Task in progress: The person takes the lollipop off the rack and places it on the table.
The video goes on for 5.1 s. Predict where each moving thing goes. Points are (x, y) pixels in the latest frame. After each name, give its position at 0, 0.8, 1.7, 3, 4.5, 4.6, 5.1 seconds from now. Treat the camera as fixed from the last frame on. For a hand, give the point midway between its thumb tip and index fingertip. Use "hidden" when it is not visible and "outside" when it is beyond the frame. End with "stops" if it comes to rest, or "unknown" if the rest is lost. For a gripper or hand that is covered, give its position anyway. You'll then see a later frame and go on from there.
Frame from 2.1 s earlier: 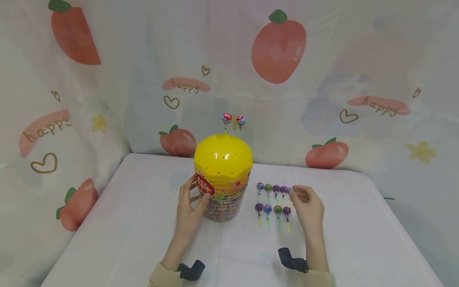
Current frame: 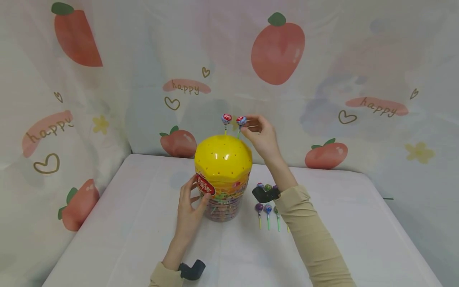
blue lollipop with green stick: (241, 122) (241, 123) (241, 122) (246, 113) (284, 157) (284, 163) (287, 186)
right hand: (251, 124) (248, 124) (248, 124) (251, 116) (289, 159) (290, 165) (293, 187)

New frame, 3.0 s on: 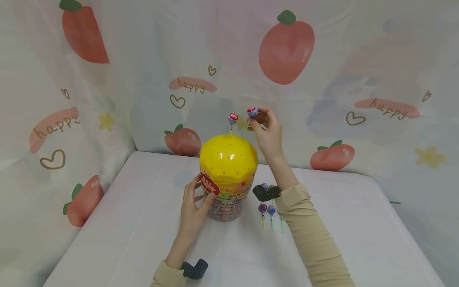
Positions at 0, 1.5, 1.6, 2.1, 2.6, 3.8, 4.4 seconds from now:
blue lollipop with green stick: (252, 113) (291, 159) (291, 165) (293, 188) (297, 196) (299, 214) (299, 214)
right hand: (258, 116) (295, 160) (296, 166) (299, 189) (304, 197) (310, 216) (310, 217)

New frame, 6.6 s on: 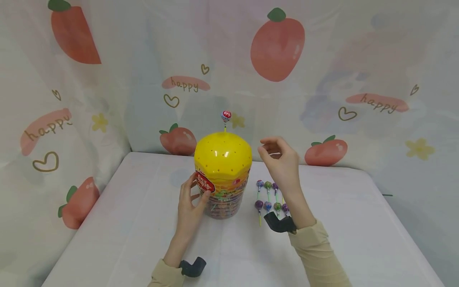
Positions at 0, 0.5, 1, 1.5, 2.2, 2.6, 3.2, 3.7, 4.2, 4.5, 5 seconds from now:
purple-blue lollipop with yellow stick: (226, 117) (226, 117) (226, 117) (226, 117) (228, 114) (232, 110) (251, 113) (263, 126) (274, 153) (275, 167) (277, 183)
right hand: (268, 145) (255, 127) (243, 120) (234, 117) (235, 115) (240, 110) (259, 112) (270, 126) (281, 151) (284, 165) (285, 181)

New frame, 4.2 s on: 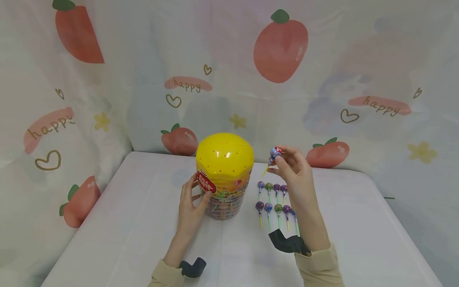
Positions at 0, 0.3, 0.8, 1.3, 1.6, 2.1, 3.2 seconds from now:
purple-blue lollipop with yellow stick: (275, 154) (277, 168) (278, 185) (283, 191) (291, 194) (305, 202) hidden
right hand: (283, 153) (285, 167) (287, 182) (292, 191) (298, 193) (312, 199) unknown

